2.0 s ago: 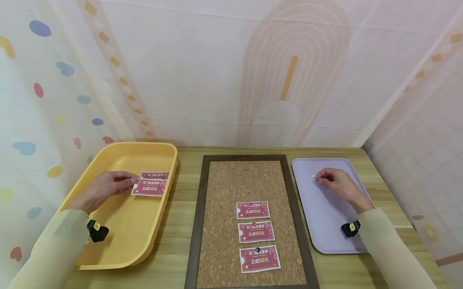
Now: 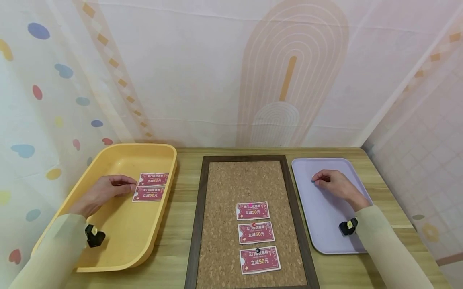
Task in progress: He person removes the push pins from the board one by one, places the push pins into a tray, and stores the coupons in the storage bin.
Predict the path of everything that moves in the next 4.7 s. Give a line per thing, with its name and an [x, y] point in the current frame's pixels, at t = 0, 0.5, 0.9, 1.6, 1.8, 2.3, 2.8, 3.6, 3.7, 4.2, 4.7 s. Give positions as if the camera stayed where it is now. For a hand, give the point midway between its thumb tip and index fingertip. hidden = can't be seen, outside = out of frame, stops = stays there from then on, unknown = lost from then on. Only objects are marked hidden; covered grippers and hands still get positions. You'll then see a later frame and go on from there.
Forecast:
left hand: [127, 184] [126, 171] [134, 165] [162, 171] [173, 177] [201, 193] [219, 202] [230, 207] stops
right hand: [303, 181] [306, 177] [305, 173] [294, 176] [288, 179] [271, 189] [256, 195] [243, 202] stops

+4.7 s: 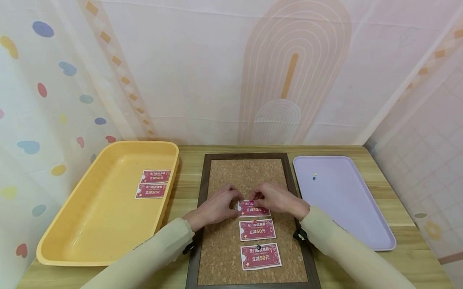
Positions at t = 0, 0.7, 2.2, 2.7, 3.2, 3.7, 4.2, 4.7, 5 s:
pink push pin: [252, 202] [252, 202] [252, 201] [251, 201] [252, 201] [254, 199] [258, 195] [261, 191] [264, 190]
left hand: [232, 205] [232, 205] [233, 203] [233, 203] [232, 203] [232, 202] [231, 199] [228, 196] [228, 195]
right hand: [241, 201] [241, 202] [241, 202] [242, 202] [241, 203] [243, 200] [247, 195] [251, 191] [254, 189]

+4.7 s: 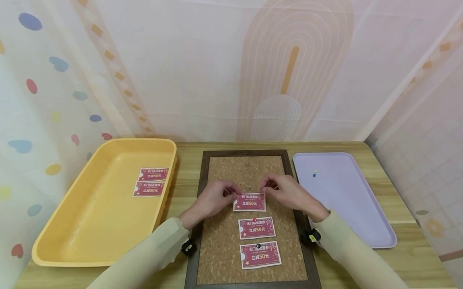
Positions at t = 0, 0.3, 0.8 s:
pink push pin: [261, 189] [264, 189] [271, 188]
right hand: [250, 189] [253, 187] [260, 188]

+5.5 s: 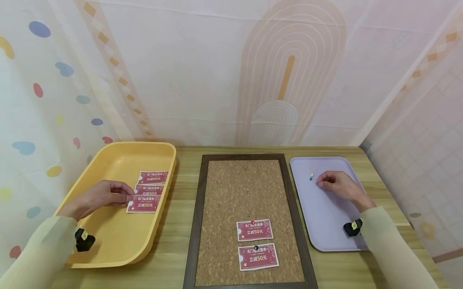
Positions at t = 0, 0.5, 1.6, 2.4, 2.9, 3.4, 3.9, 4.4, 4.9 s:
left hand: [125, 197] [126, 198] [124, 179] [156, 182] [177, 193] [196, 204] [209, 211] [219, 217] [222, 221]
right hand: [306, 183] [305, 184] [305, 179] [294, 183] [284, 190] [271, 199] [259, 206] [250, 210] [247, 213]

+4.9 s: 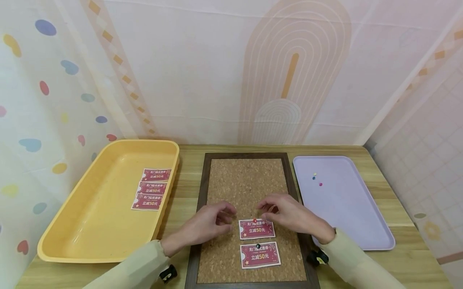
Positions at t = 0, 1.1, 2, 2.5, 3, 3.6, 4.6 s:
left hand: [225, 219] [231, 225] [232, 227] stops
right hand: [249, 211] [245, 217] stops

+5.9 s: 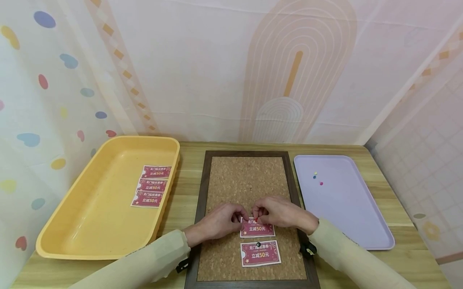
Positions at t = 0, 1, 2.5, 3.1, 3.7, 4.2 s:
pink coupon: [257, 227] [252, 218] [227, 195] [199, 188] [168, 190] [155, 192]
red push pin: [256, 218] [265, 205] [296, 193] [307, 189] [313, 186] [316, 182]
left hand: [235, 222] [232, 211] [200, 190] [171, 185] [142, 185] [130, 184]
right hand: [246, 219] [255, 204] [283, 192] [294, 187] [300, 185] [303, 181]

